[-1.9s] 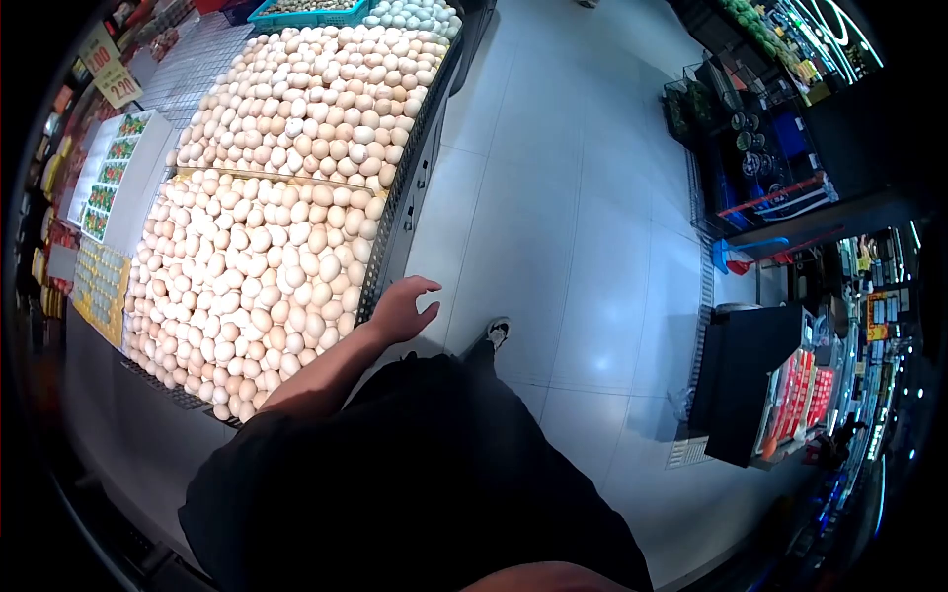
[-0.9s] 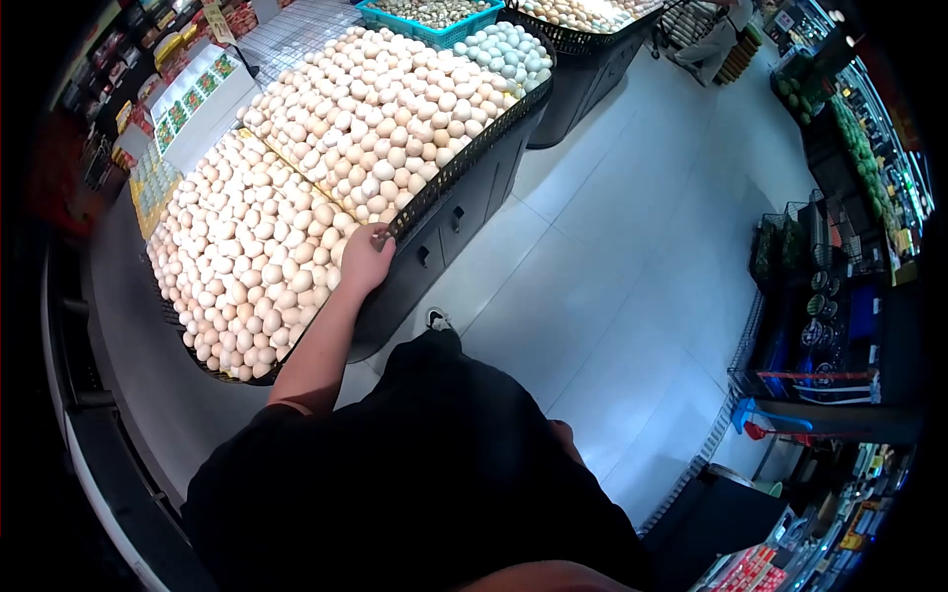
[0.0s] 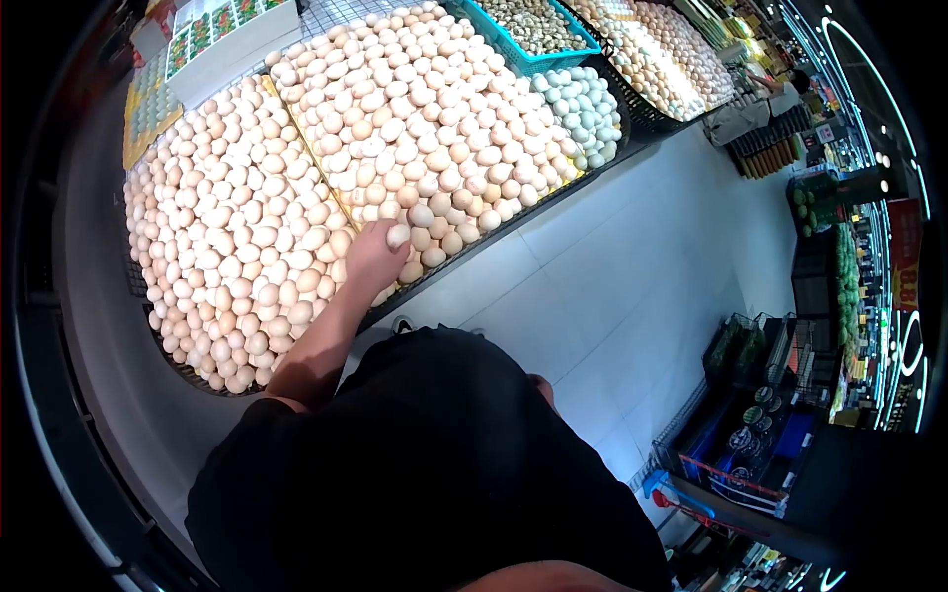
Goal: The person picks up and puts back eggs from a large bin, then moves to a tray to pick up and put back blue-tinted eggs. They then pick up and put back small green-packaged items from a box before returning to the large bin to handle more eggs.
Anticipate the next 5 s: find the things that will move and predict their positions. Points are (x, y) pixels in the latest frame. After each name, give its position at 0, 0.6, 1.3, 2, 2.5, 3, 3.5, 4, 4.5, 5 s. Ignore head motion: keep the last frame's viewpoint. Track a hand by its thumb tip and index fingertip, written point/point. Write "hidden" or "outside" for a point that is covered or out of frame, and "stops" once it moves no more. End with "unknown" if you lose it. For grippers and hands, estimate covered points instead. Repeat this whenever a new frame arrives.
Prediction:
white egg: (397, 235) (392, 251) (432, 274) (414, 186) (407, 213) (467, 205) (531, 175) (550, 149) (524, 158) (491, 203)
light brown egg: hidden hidden hidden (464, 198) (421, 244) (452, 225) (478, 211) (497, 161) (446, 196) (399, 226)
left hand: (407, 243)/(397, 227) (403, 257)/(389, 239) (442, 274)/(421, 265) (395, 186)/(419, 182) (390, 206)/(421, 209) (485, 213)/(464, 176) (462, 196)/(471, 192) (490, 153)/(480, 143) (435, 185)/(446, 176) (390, 212)/(413, 213)
right hand: (522, 378)/(524, 377) (488, 217)/(485, 196) (485, 193)/(474, 177) (474, 209)/(463, 183) (432, 252)/(429, 219) (472, 190)/(451, 201) (526, 163)/(510, 166) (549, 142)/(531, 137) (521, 144)/(504, 145) (486, 188)/(470, 188)

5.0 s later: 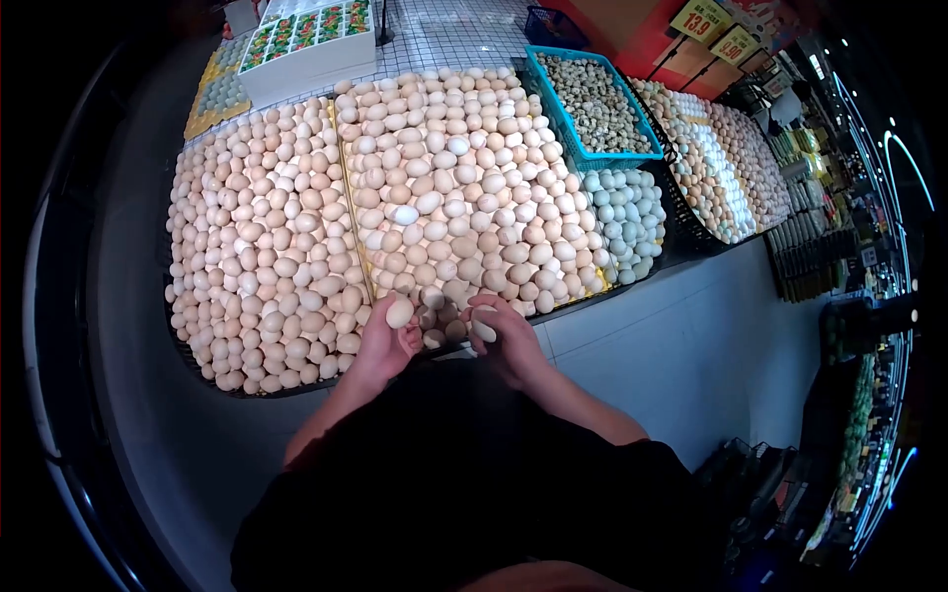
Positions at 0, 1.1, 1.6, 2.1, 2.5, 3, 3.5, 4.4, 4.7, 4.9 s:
white egg: (483, 326) (490, 228) (504, 284) (483, 298) hidden hidden hidden hidden hidden hidden
light brown egg: (398, 312) (451, 355) (428, 305) (422, 301) (415, 304) (416, 306) (484, 330) hidden hidden hidden
left hand: (394, 296)/(415, 304) (446, 347)/(436, 340) (440, 306)/(415, 297) (432, 307)/(414, 290) (424, 317)/(411, 295) (426, 318)/(410, 297) (492, 337)/(476, 315) (540, 228)/(528, 209) (521, 192)/(510, 168) (508, 192)/(500, 171)
right hand: (480, 311)/(468, 303) (494, 238)/(484, 218) (512, 289)/(500, 273) (493, 304)/(483, 288) (485, 306)/(483, 285) (491, 314)/(491, 297) (587, 422)/(586, 418) (599, 390)/(597, 389) (615, 399)/(616, 396) (620, 384)/(618, 386)

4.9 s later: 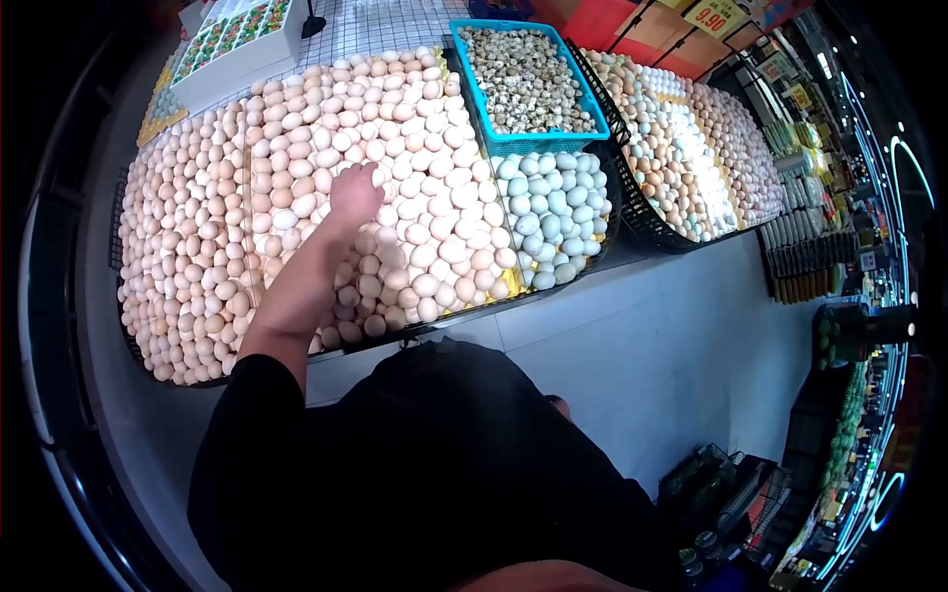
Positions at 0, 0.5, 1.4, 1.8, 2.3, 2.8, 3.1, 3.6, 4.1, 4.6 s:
pale cream egg: (376, 176) (390, 151) hidden hidden hidden hidden hidden hidden hidden hidden
cream egg: hidden hidden hidden (438, 161) (388, 222) (358, 275) (353, 272) (361, 260) hidden hidden
left hand: (380, 189)/(373, 166) (397, 158)/(387, 140) (467, 316)/(451, 302) (442, 416)/(424, 418) (445, 485)/(442, 485) (417, 482)/(411, 479) (428, 491)/(429, 488) (421, 464)/(415, 465) (378, 392)/(369, 388) (376, 276)/(360, 260)
right hand: (540, 398)/(541, 399) (551, 362)/(551, 360) (481, 178)/(471, 155) (443, 171)/(432, 151) (392, 236)/(382, 207) (364, 290)/(357, 262) (357, 285)/(352, 257) (368, 273)/(357, 246) (447, 275)/(436, 250) (465, 254)/(455, 234)

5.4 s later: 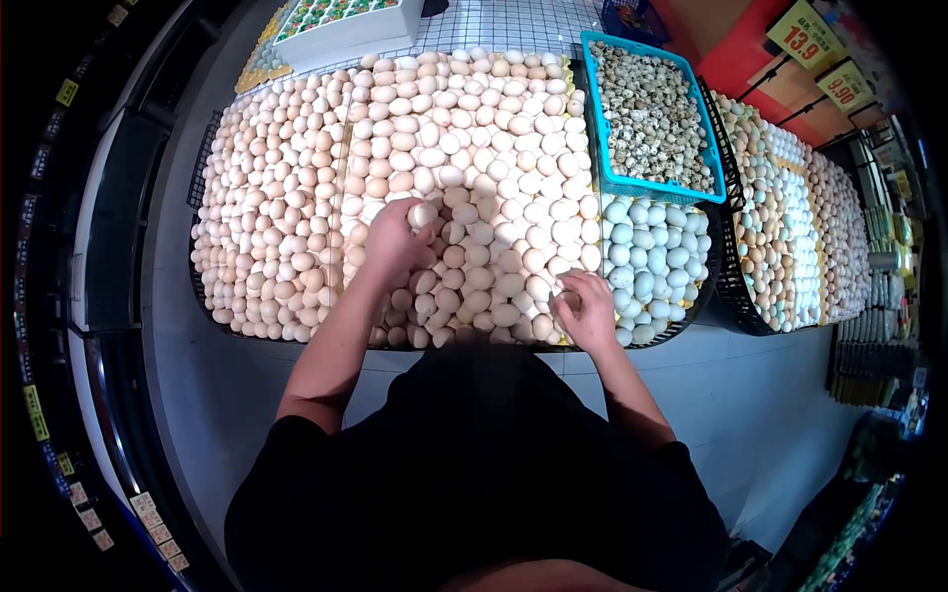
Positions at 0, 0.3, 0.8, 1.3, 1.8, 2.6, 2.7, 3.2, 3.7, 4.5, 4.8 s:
off-white egg: (422, 216) (427, 192) (439, 193) hidden hidden hidden hidden hidden hidden hidden hidden
cream egg: hidden hidden hidden hidden (492, 169) (559, 306) (554, 321) (538, 328) (536, 319) hidden hidden
left hand: (430, 225)/(420, 204) (436, 204)/(425, 182) (446, 204)/(435, 179) (453, 303)/(440, 283) (408, 422)/(395, 417) (410, 318)/(407, 302) (423, 329)/(421, 313) (445, 331)/(445, 314) (436, 356)/(429, 342) (366, 437)/(358, 430) (335, 489)/(331, 484)
right hand: (557, 301)/(564, 283) (570, 337)/(583, 323) (606, 351)/(617, 339) (570, 269)/(573, 244) (488, 181)/(489, 154) (548, 318)/(564, 294) (546, 330)/(560, 307) (535, 343)/(540, 318) (534, 335)/(534, 312) outside outside

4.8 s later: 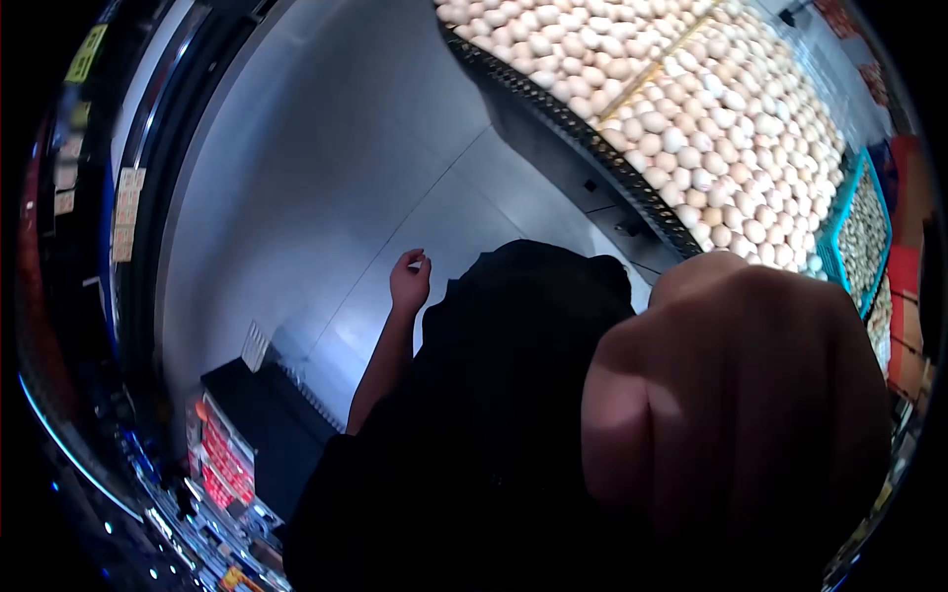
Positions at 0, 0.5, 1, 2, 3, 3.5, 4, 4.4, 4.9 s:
left hand: (427, 260)/(421, 251) (390, 244)/(385, 240) (361, 185)/(357, 185) (325, 79)/(327, 83) (320, 37)/(318, 42) outside outside outside outside
right hand: (814, 546)/(759, 562) (368, 291)/(347, 277) (431, 17)/(433, 18) outside outside outside outside outside outside

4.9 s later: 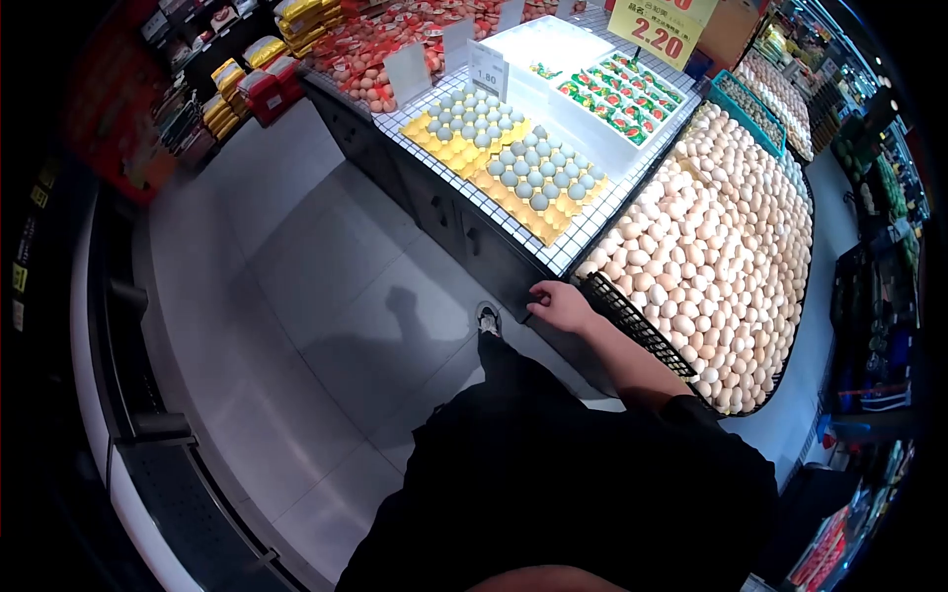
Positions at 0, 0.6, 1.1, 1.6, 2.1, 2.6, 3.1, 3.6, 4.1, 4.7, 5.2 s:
blue-gray egg: (539, 201) (540, 187) (549, 175) (558, 190) (555, 204) (555, 208) (555, 212) stops
pale blue egg: (495, 167) (495, 167) (495, 167) (499, 166) (499, 167) (466, 162) (420, 117) (425, 109) stops
blue-tinted egg: (523, 189) (523, 189) (523, 189) (523, 189) (523, 189) (523, 189) (524, 187) (468, 134) (454, 135) stops
left hand: (425, 458)/(420, 460) (389, 311)/(385, 314) (468, 167)/(468, 158) (493, 162)/(506, 154) (492, 163)/(506, 156) (470, 161)/(467, 151) (425, 117)/(420, 109) (425, 112)/(427, 104) (422, 115)/(424, 107) (425, 117)/(430, 103) (475, 175)/(485, 164)
right hand: (530, 309)/(533, 292) (538, 202)/(541, 191) (544, 182)/(552, 175) (552, 189)/(565, 187) (549, 200)/(559, 200) (523, 185)/(531, 171) (516, 182)/(526, 171) (457, 124)/(473, 120) (444, 131)/(453, 122) (449, 166)/(459, 161) (467, 399)/(470, 410)

